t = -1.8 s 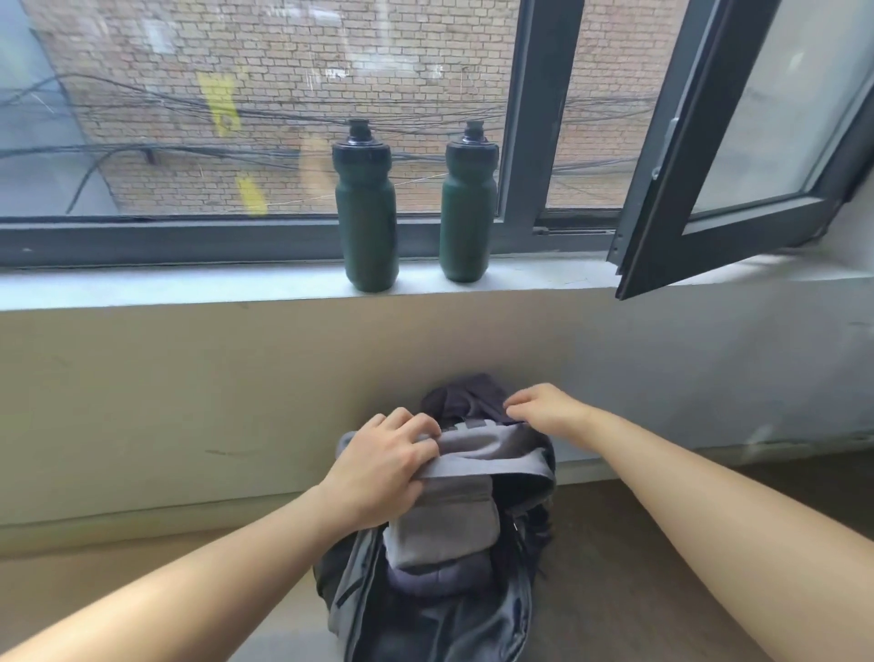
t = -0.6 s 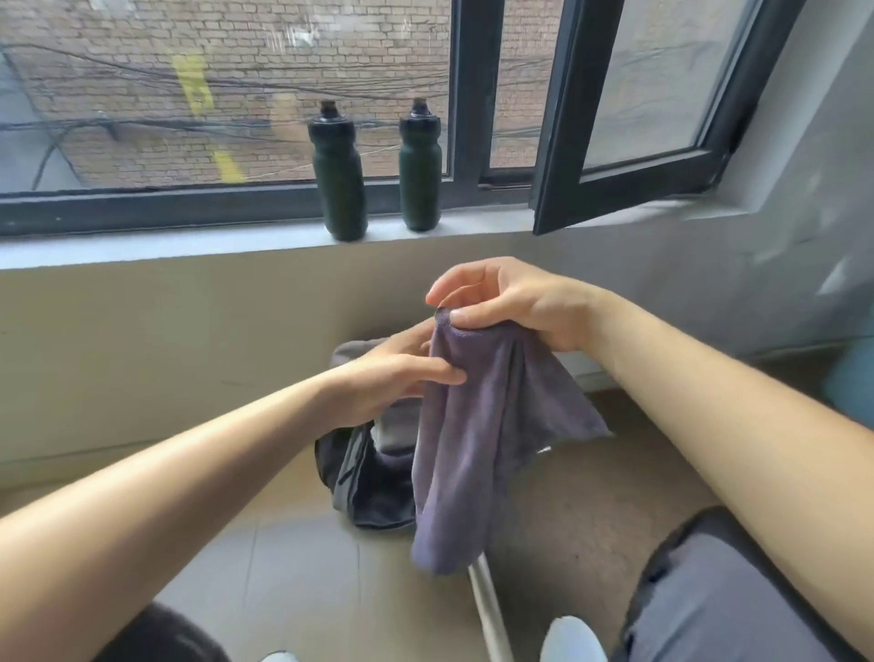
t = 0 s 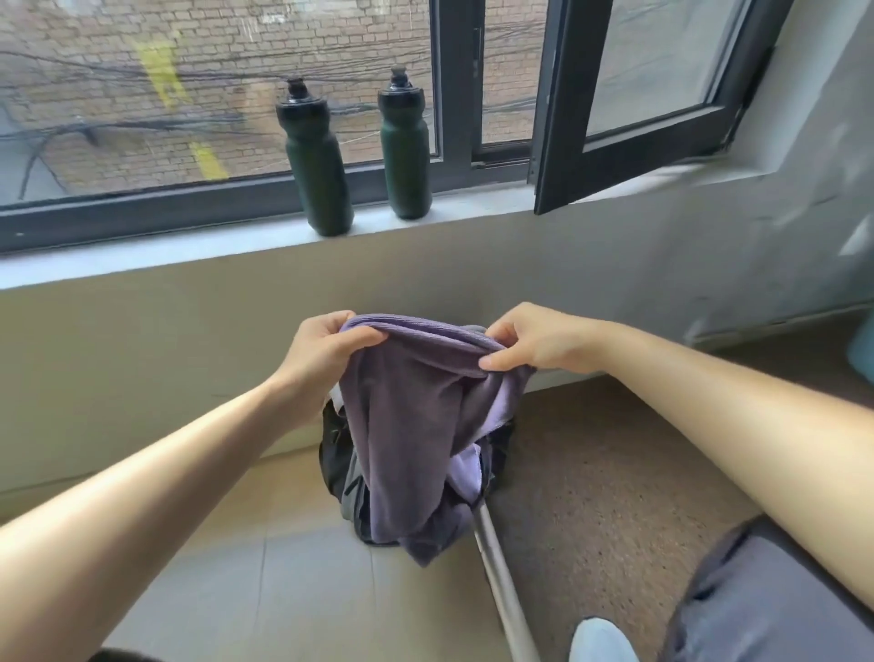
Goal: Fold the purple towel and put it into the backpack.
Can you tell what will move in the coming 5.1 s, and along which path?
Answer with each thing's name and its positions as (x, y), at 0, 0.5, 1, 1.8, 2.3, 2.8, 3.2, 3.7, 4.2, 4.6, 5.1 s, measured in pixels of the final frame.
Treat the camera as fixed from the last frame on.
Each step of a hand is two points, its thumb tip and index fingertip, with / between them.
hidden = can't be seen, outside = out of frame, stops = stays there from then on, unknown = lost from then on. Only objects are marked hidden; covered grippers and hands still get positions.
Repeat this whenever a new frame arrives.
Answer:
purple towel: (421, 416) (464, 405) (442, 419) (458, 368) (439, 400) (449, 414) (454, 410) (463, 404) (494, 389) (514, 372) (528, 365)
left hand: (386, 334)/(372, 340) (404, 416)/(405, 409) (437, 321)/(444, 338) (380, 317)/(381, 324) (401, 297)/(413, 308) (428, 312)/(446, 304) (432, 320)/(448, 304) (416, 335)/(415, 319) (471, 395)/(451, 403) (443, 435)/(405, 434) (462, 420)/(429, 424)
right hand: (484, 365)/(485, 372) (578, 245)/(583, 252) (432, 345)/(417, 309) (520, 265)/(520, 265) (479, 328)/(445, 298) (427, 305)/(469, 332) (433, 295)/(471, 317) (446, 280)/(452, 300) (476, 238)/(478, 258) (544, 200)/(546, 226) (583, 203)/(582, 229)

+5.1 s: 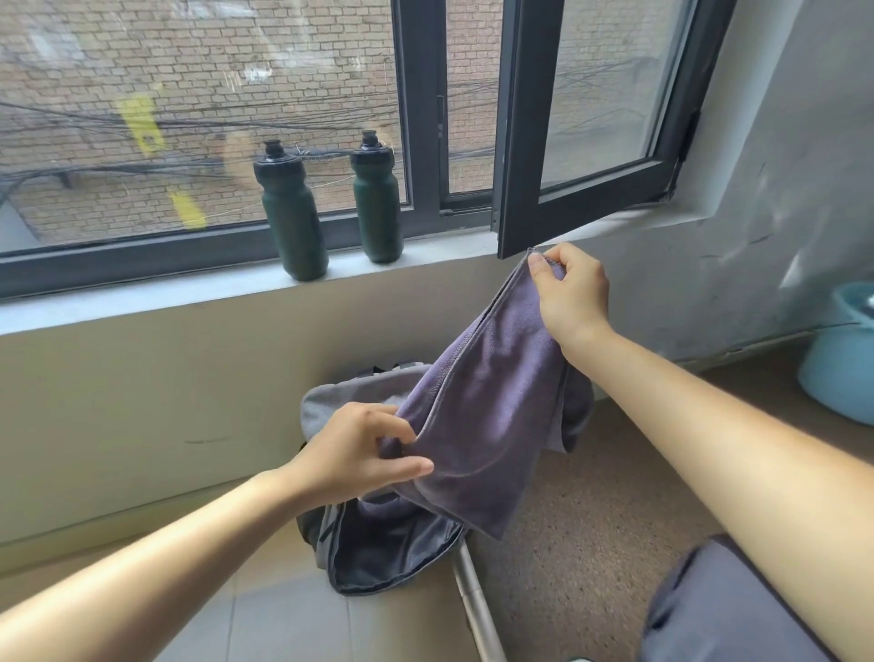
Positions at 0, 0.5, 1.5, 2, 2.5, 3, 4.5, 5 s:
purple towel: (494, 403) (483, 390) (502, 376) (499, 373) (504, 372) (451, 362) (411, 392) (387, 473)
left hand: (433, 460)/(401, 465) (406, 450)/(396, 445) (449, 400)/(431, 365) (444, 421)/(442, 419) (425, 418)/(408, 438) (337, 325)/(329, 309) (346, 319)/(341, 336) (384, 320)/(388, 335)
right hand: (537, 252)/(538, 274) (530, 229)/(530, 252) (491, 230)/(496, 250) (492, 225)/(492, 237) (517, 218)/(520, 235) (561, 250)/(561, 262) (461, 291)/(464, 302) (412, 337)/(397, 342)

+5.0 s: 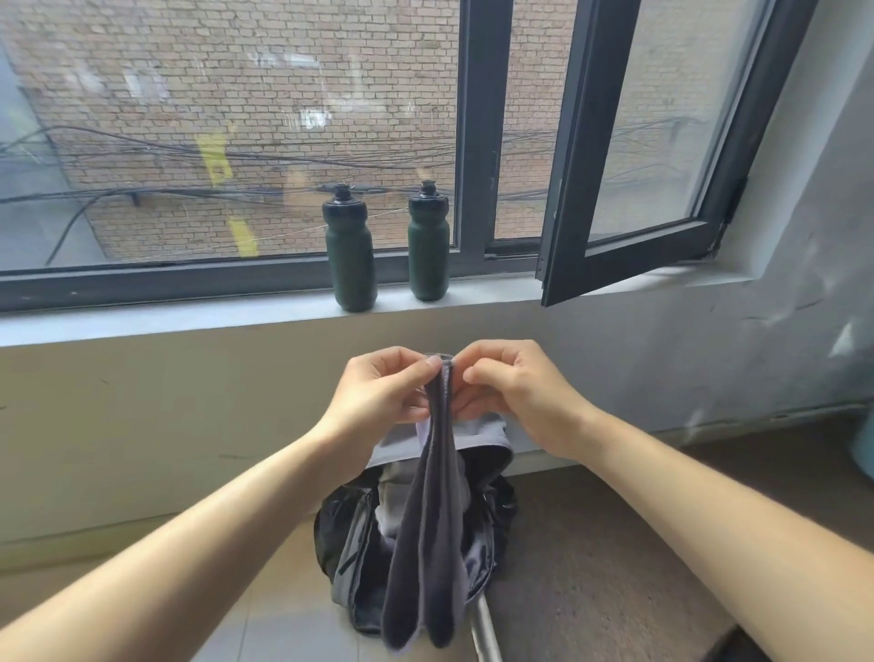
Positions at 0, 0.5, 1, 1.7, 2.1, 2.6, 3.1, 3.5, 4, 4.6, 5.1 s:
purple towel: (430, 512) (453, 483) (474, 426) (467, 400) (464, 420) (460, 443) (468, 450) (459, 408) (444, 463) (454, 444) (456, 404)
left hand: (437, 360)/(440, 375) (445, 367)/(455, 367) (458, 491)/(448, 484) (387, 389)/(396, 394) (381, 370)/(380, 396) (450, 391)/(440, 408) (437, 411)/(463, 417) (427, 377)/(423, 384) (448, 396)/(417, 401) (469, 425)/(460, 405) (436, 392)/(437, 362)
right hand: (463, 378)/(449, 382) (457, 373)/(455, 367) (496, 330)/(501, 333) (567, 340)/(573, 352) (547, 351)/(556, 367) (463, 367)/(474, 381) (443, 399)/(460, 386) (490, 362)/(471, 352) (451, 418)/(469, 417) (472, 381)/(451, 399) (487, 351)/(486, 360)

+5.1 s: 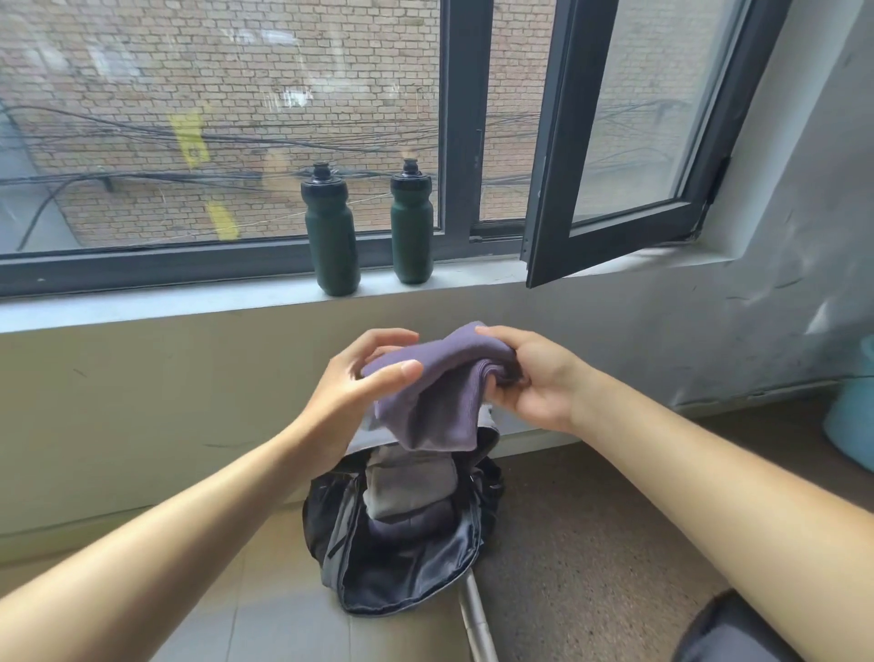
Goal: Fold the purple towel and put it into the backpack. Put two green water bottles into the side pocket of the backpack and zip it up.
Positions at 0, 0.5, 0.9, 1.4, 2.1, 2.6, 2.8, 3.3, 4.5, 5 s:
purple towel: (440, 385) (432, 359) (434, 366) (444, 379) (413, 434) (420, 497) (445, 517) (437, 479) hidden hidden
gray and black backpack: (403, 508) (403, 508) (403, 508) (403, 508) (403, 508) (404, 487) (398, 475) (399, 458) (395, 466) (401, 432)
left hand: (418, 372)/(420, 342) (411, 356)/(391, 342) (424, 365)/(407, 346) (407, 357)/(408, 366) (405, 466)/(423, 448) (382, 517)/(421, 506) (411, 540)/(438, 534) (413, 486)/(414, 483) (350, 410)/(348, 417) (353, 424)/(348, 421)
right hand: (471, 331)/(470, 339) (472, 348)/(455, 352) (467, 352)/(454, 345) (476, 345)/(465, 319) (439, 437)/(438, 417) (479, 574)/(462, 566) (482, 555)/(476, 554) (493, 549)/(498, 548) (464, 404)/(458, 399) (412, 286)/(436, 274)

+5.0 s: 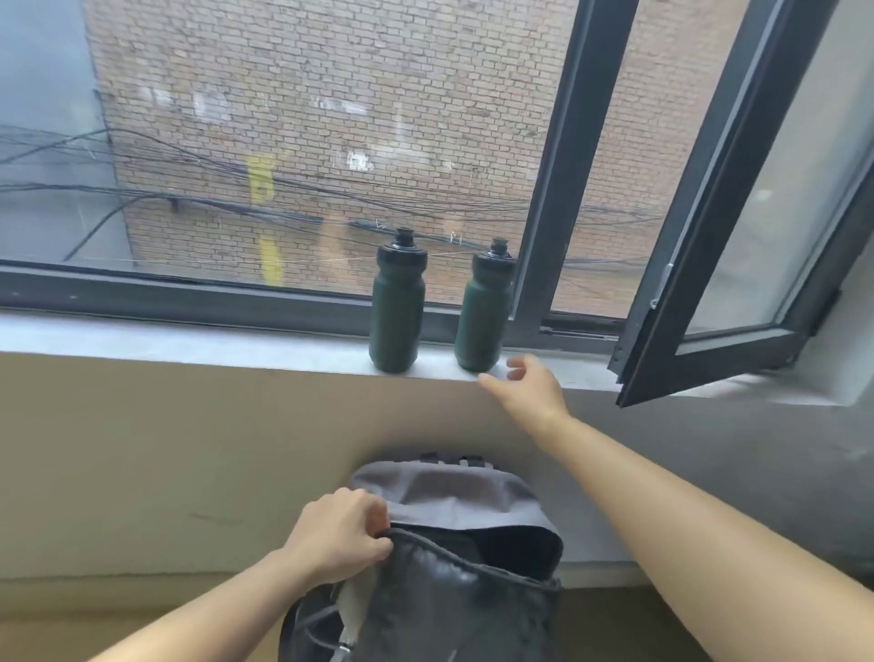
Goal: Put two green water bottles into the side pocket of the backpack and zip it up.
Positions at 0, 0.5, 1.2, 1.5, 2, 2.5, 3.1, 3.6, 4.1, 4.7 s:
gray and black backpack: (440, 566) (434, 573) (442, 606) (460, 618) (445, 594) (423, 593) (402, 597) (400, 600) (395, 601) (390, 598)
green water bottle: (485, 308) (491, 303) (634, 551) (646, 578) (586, 548) (575, 542) (546, 588) (517, 585) (519, 605) (519, 607)
left hand: (380, 540)/(372, 532) (385, 535)/(376, 531) outside (496, 575)/(515, 570) (523, 637)/(534, 588) (502, 549)/(492, 548) (466, 539)/(466, 558) (468, 546)/(472, 559) (473, 550)/(481, 555) (466, 539)/(469, 546)
right hand: (480, 378)/(506, 366) (461, 308)/(499, 299) (621, 533)/(631, 517) (628, 564)/(643, 549) (570, 542)/(589, 524) (568, 535)/(588, 520) (555, 569)/(569, 596) (499, 613)/(519, 558) (506, 638)/(521, 575) (514, 558)/(551, 569)

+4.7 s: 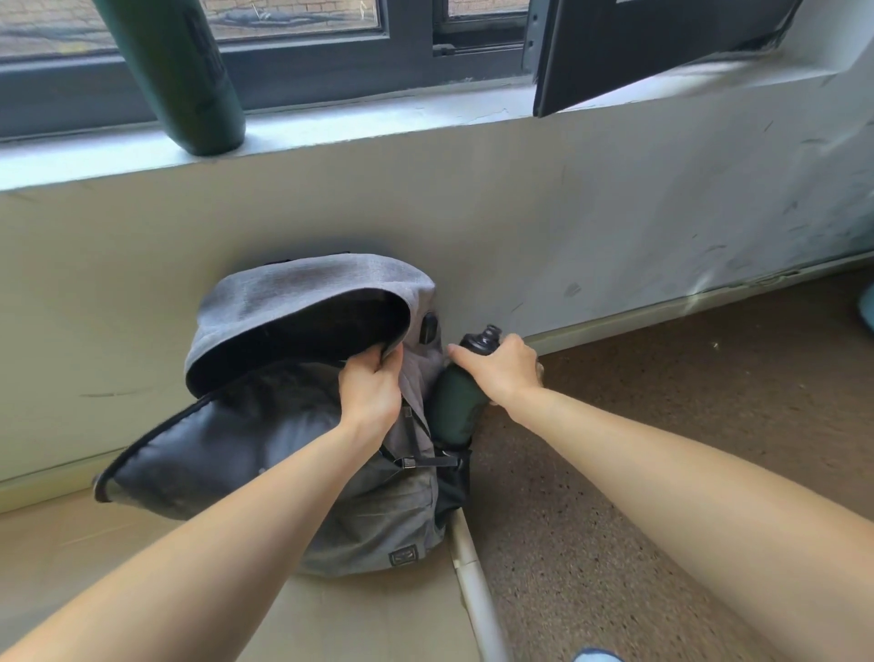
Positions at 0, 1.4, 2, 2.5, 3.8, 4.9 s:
gray and black backpack: (317, 416) (312, 413) (317, 410) (315, 436) (166, 507) (325, 430)
green water bottle: (462, 389) (447, 406) (451, 386) (440, 391) (440, 391) hidden
green water bottle: (172, 66) (172, 66) (172, 66) (172, 66) (103, 268) (66, 383)
left hand: (390, 343)/(398, 348) (395, 332)/(405, 338) (401, 326)/(409, 329) (374, 314)/(382, 330) (20, 265)/(22, 203) (57, 388)/(36, 349)
right hand: (447, 348)/(493, 348) (420, 412)/(456, 386) (440, 395)/(460, 372) (416, 264)/(416, 256) (18, 279)/(43, 166) (377, 412)/(373, 365)

